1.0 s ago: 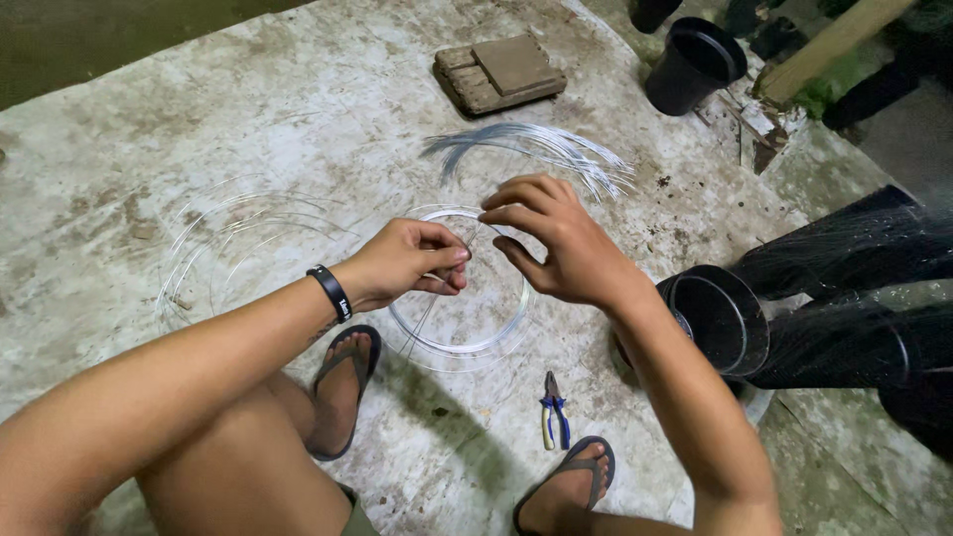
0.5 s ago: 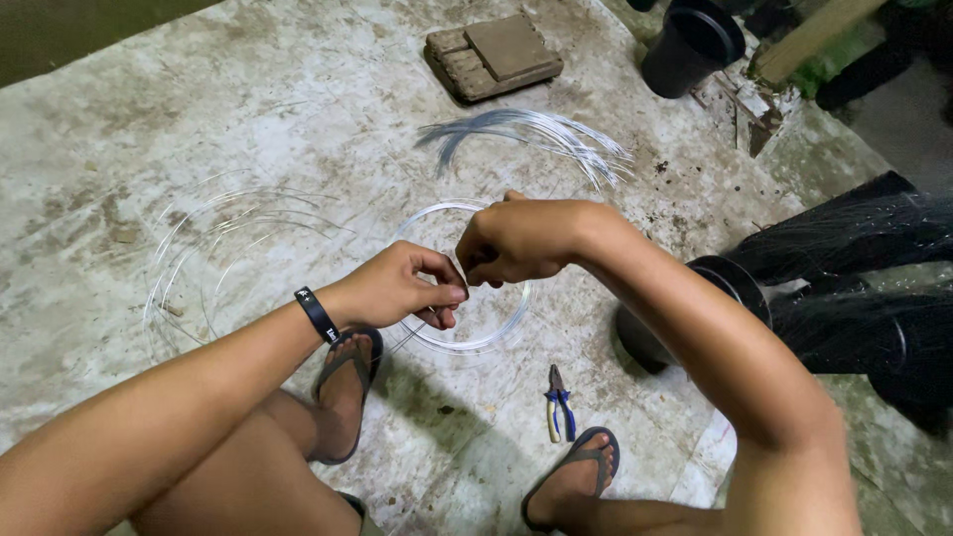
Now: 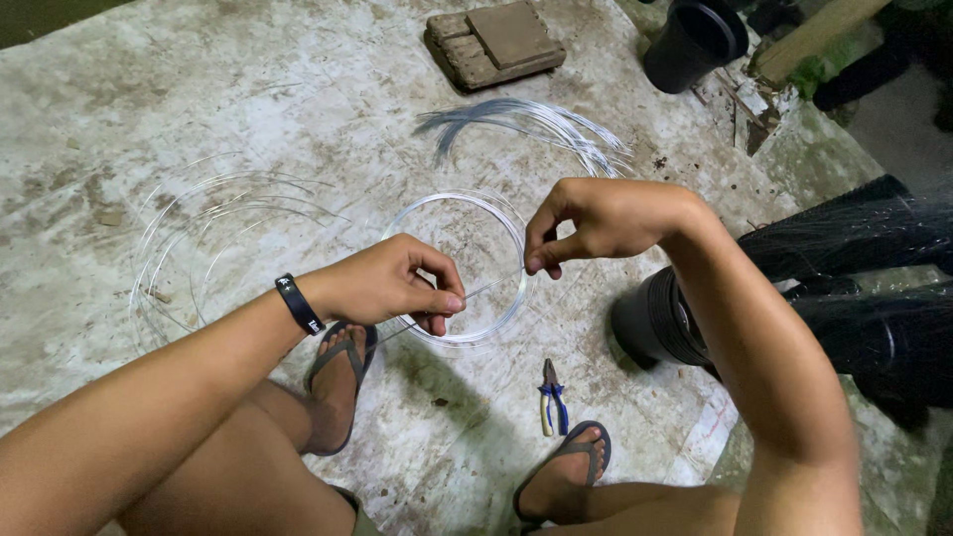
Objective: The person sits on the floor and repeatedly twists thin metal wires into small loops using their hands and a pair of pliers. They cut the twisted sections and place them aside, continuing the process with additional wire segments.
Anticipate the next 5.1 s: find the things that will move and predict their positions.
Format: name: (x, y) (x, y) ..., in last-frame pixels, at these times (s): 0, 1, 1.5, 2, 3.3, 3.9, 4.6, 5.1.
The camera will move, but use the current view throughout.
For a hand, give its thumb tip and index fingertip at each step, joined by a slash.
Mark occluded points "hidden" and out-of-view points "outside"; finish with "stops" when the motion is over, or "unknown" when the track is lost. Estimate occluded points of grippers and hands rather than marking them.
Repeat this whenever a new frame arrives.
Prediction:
thin silver wire strand: (476, 292) (500, 234) (510, 231) (518, 235) (542, 236) (539, 243) (542, 272) (543, 274)
left hand: (456, 303)/(456, 309) (480, 237)/(472, 249) (478, 235)/(471, 243) (502, 233)/(493, 240) (514, 236)/(507, 240) (513, 241)/(503, 246) (535, 270)/(523, 271) (533, 271)/(523, 272)
right hand: (531, 270)/(532, 273) (518, 238)/(520, 243) (544, 236)/(543, 243) (552, 241)/(550, 251) (588, 252)/(581, 258) (580, 261)/(572, 267) (557, 280)/(551, 289) (562, 283)/(557, 290)

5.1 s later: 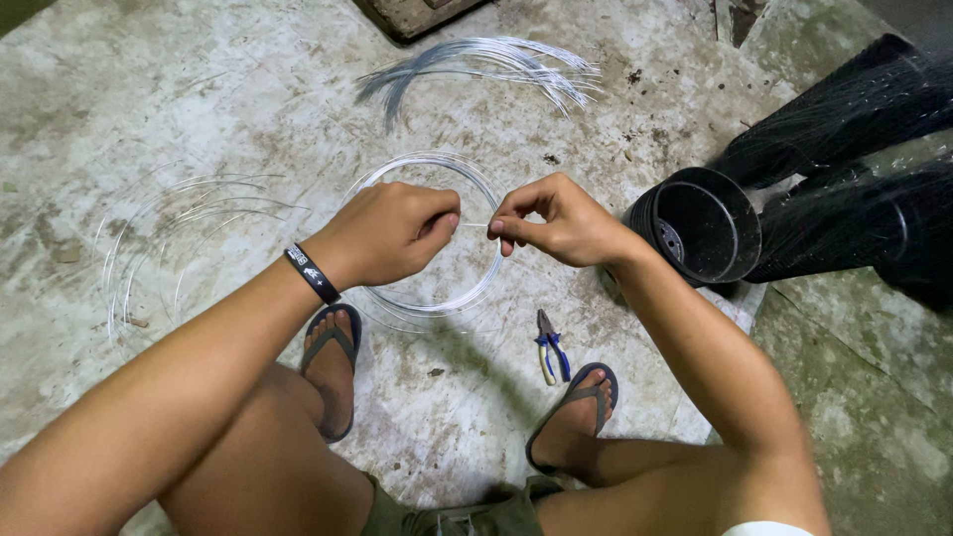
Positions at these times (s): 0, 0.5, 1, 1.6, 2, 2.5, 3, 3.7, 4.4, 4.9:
thin silver wire strand: (471, 225) (476, 231) (472, 238) (475, 248) (473, 242) (474, 234) (454, 213) (441, 207) (452, 213) (456, 215)
blue-handled pliers: (549, 342) (549, 342) (549, 342) (549, 342) (549, 342) (553, 342) (592, 251) (452, 277) (465, 254) (467, 251)
left hand: (454, 224)/(446, 228) (470, 233)/(459, 236) (467, 240)/(460, 243) (464, 248)/(457, 250) (452, 242)/(446, 246) (450, 236)/(445, 237) (438, 215)/(432, 219) (427, 208)/(422, 209) (442, 214)/(434, 218) (446, 216)/(440, 223)
right hand: (494, 231)/(494, 240) (484, 239)/(484, 249) (481, 246)/(483, 256) (500, 243)/(496, 244) (549, 341)/(574, 317) (534, 356)/(567, 334) (585, 243)/(580, 238) (452, 305)/(438, 275) (459, 277)/(447, 253) (459, 271)/(450, 252)

